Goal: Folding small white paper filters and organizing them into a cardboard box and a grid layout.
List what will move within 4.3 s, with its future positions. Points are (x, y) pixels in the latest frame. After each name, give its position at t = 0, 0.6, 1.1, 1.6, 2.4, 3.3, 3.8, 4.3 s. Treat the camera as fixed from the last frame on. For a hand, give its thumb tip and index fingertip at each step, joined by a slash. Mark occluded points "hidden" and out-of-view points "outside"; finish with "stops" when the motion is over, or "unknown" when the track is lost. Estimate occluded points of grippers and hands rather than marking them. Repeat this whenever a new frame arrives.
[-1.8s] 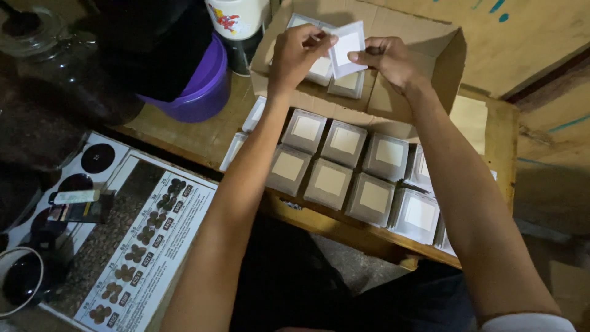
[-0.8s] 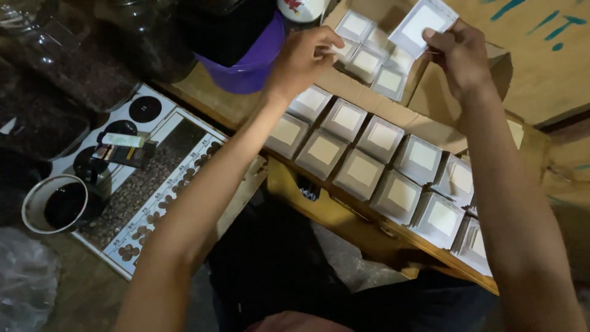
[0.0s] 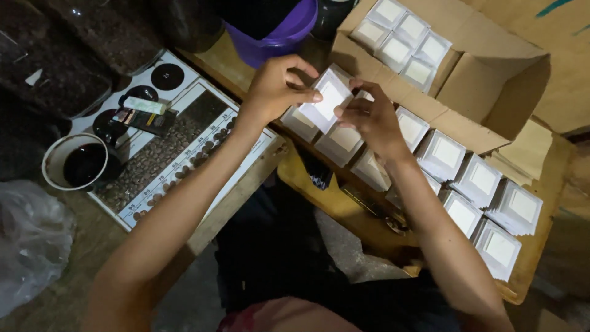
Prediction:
small white paper filter: (327, 100) (310, 110) stops
left hand: (322, 101)/(318, 79) (301, 104)/(302, 87) (297, 102)/(298, 88) (297, 103)/(297, 94) (305, 87)/(308, 78) (424, 54)/(434, 58) (406, 51)/(412, 47) (397, 64)/(398, 57)
right hand: (334, 113)/(349, 87) (326, 117)/(333, 98) (328, 118)/(332, 99) (297, 133)/(303, 108) (307, 122)/(315, 102) (435, 89)/(440, 62) (430, 94)/(437, 67) (434, 84)/(443, 63)

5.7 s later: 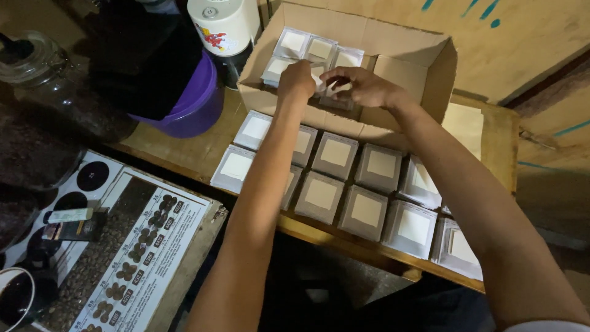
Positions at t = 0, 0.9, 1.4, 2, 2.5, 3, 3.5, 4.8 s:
small white paper filter: (317, 79) (320, 64) (345, 47) (375, 108) (364, 145) (371, 163) (369, 162) (360, 176)
left hand: (310, 82)/(307, 72) (297, 66)/(301, 66) (329, 57)/(327, 44) (363, 108)/(359, 98) (351, 148)/(349, 136) (355, 170)/(350, 169) (356, 178)/(352, 166) (345, 185)/(343, 170)
right hand: (344, 100)/(319, 82) (348, 85)/(325, 67) (374, 87)/(353, 63) (375, 99)/(381, 95) (363, 128)/(370, 127) (365, 144)/(370, 147) (355, 157)/(365, 150) (351, 184)/(359, 170)

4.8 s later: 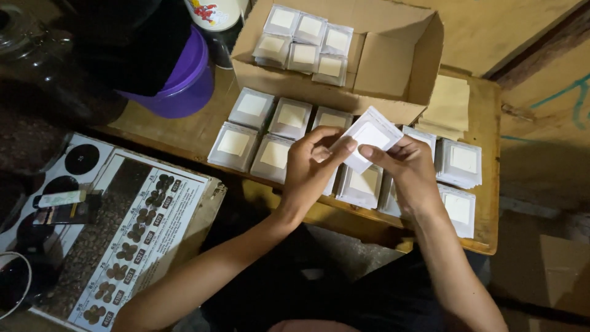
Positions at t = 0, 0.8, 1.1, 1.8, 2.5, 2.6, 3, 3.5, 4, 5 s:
small white paper filter: (367, 139) (364, 157) (360, 148) (367, 157) (364, 154) (360, 147) (353, 139) (390, 134) (375, 161) (368, 176)
left hand: (354, 147)/(350, 135) (335, 136)/(344, 145) (350, 148)/(347, 144) (359, 145)/(354, 131) (364, 148)/(358, 155) (357, 140)/(351, 149) (351, 134)/(344, 145) (355, 162)/(352, 151) (362, 174)/(350, 146) (349, 164)/(352, 153)
right hand: (357, 149)/(364, 136) (371, 144)/(372, 153) (406, 132)/(363, 138) (352, 163)/(365, 148) (356, 158)/(360, 157) (352, 157)/(354, 162) (387, 145)/(384, 130) (395, 134)/(405, 136) (380, 173)/(402, 136) (380, 185)/(388, 163)

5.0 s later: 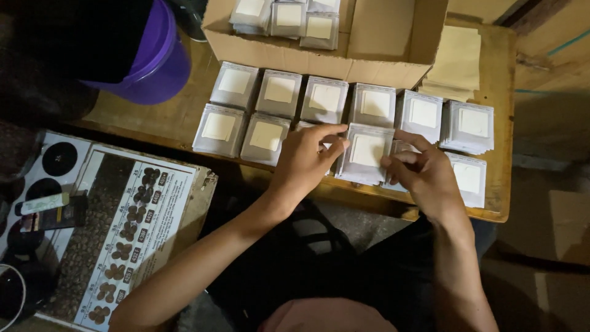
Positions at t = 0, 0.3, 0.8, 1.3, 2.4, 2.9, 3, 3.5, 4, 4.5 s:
small white paper filter: (289, 16) (289, 16) (289, 16) (289, 16) (289, 16) (289, 16) (289, 16) (290, 10) (291, 1) outside
left hand: (345, 142)/(349, 129) (344, 151)/(348, 141) (346, 156)/(349, 150) (341, 154)/(347, 140) (269, 2)/outside (272, 10)/(287, 1) (273, 11)/(279, 5) (274, 6)/(276, 6) outside outside
right hand: (382, 162)/(389, 136) (385, 165)/(391, 133) (376, 171)/(391, 138) (365, 178)/(362, 153) (344, 24)/(340, 16) (309, 22)/(304, 2) (309, 8)/outside (295, 31)/(298, 3) (296, 1)/(302, 2) outside

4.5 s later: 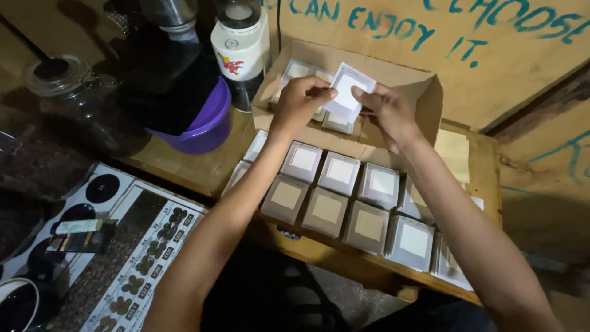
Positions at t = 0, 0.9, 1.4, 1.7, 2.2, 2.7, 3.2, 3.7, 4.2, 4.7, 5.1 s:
small white paper filter: (348, 92) (364, 174) (376, 192) (372, 190) (369, 183) (375, 179) (377, 185) (368, 173) (386, 173) (366, 173) (376, 184)
left hand: (336, 93)/(333, 87) (354, 172)/(352, 169) (361, 186)/(360, 189) (359, 182)/(358, 186) (353, 175)/(354, 180) (354, 180)/(356, 183) (369, 188)/(364, 195) (356, 176)/(358, 180) (370, 193)/(353, 212) (363, 198)/(356, 189) (372, 194)/(368, 184)
right hand: (354, 90)/(354, 92) (376, 159)/(372, 161) (369, 179)/(375, 185) (402, 169)/(392, 178) (379, 180)/(375, 187) (373, 189)/(380, 187) (354, 205)/(363, 187) (400, 178)/(382, 178) (393, 185)/(395, 187) (365, 195)/(368, 197) (397, 185)/(390, 182)

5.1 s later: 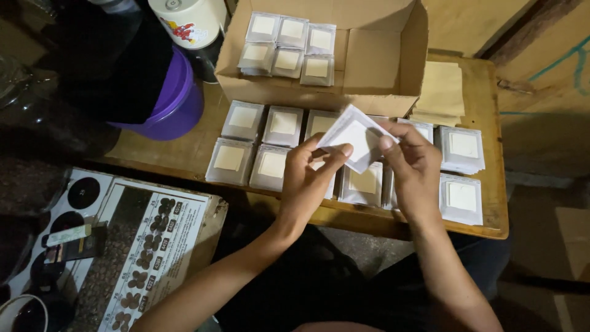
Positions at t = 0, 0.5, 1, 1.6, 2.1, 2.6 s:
small white paper filter: (356, 138) (362, 147) (374, 165) (362, 166) (357, 134) (368, 141)
left hand: (354, 150)/(349, 140) (361, 161)/(356, 144) (367, 166)/(361, 178) (350, 153)/(348, 152) (345, 142)/(342, 138) (358, 151)/(354, 146)
right hand: (381, 135)/(374, 133) (376, 138)/(375, 142) (376, 139)/(378, 151) (353, 169)/(360, 166) (369, 148)/(373, 141) (378, 146)/(390, 127)

